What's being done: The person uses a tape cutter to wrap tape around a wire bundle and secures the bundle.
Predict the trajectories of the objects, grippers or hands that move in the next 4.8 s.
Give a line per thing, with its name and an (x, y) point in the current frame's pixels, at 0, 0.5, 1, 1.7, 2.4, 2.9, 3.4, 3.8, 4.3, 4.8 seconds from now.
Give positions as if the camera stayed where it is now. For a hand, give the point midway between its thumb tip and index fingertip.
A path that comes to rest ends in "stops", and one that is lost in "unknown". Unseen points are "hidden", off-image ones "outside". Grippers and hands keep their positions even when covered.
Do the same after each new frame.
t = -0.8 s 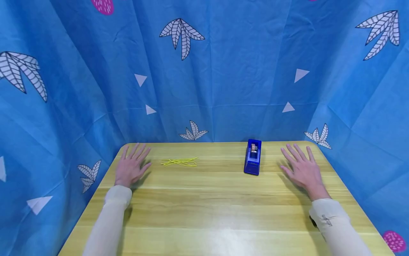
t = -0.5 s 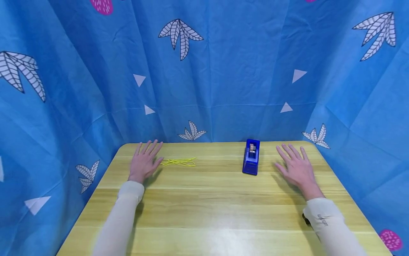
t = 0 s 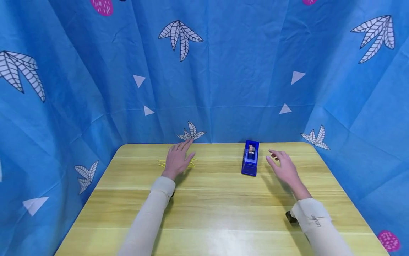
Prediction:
left hand: (195, 146) (224, 145) (240, 150) (245, 154) stops
right hand: (268, 153) (259, 155) (255, 158) (253, 159) (251, 160) (251, 160) (251, 160) (251, 160) (251, 157) (251, 156)

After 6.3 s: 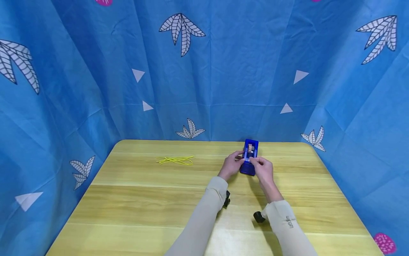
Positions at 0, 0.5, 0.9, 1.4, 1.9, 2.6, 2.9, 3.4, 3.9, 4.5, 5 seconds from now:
clear tape strip: hidden (249, 159) (249, 160) (249, 162) (248, 164) (248, 167) (247, 169) (247, 172) (245, 174) (245, 178) (245, 180)
right hand: (251, 159) (250, 161) (250, 163) (249, 167) (248, 170) (246, 176) (244, 178) (244, 183) (241, 188) (241, 196) (241, 199)

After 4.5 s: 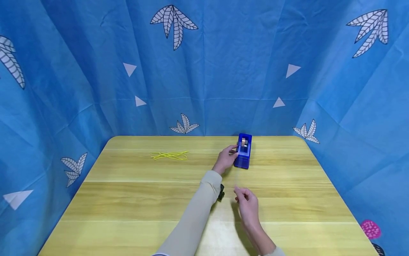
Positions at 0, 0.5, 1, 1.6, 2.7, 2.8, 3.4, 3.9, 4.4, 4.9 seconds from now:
left hand: (238, 148) (239, 148) (239, 149) (239, 149) (231, 149) (230, 149) (198, 142) (171, 146) (166, 152) (168, 155)

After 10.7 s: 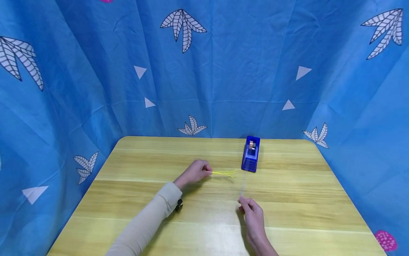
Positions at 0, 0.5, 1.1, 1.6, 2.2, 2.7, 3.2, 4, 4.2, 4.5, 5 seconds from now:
yellow wire bundle: (216, 173) (226, 179) (235, 186) (238, 189) (240, 193) (241, 194) stops
left hand: (213, 172) (222, 179) (229, 185) (232, 188) (235, 192) (235, 193) stops

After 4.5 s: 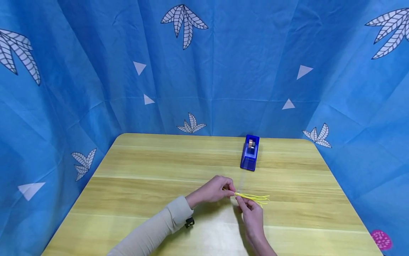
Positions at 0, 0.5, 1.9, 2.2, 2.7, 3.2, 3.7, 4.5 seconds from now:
right hand: (237, 196) (237, 195) (241, 193) (242, 192) (242, 192) (238, 199) (256, 175) (246, 195)

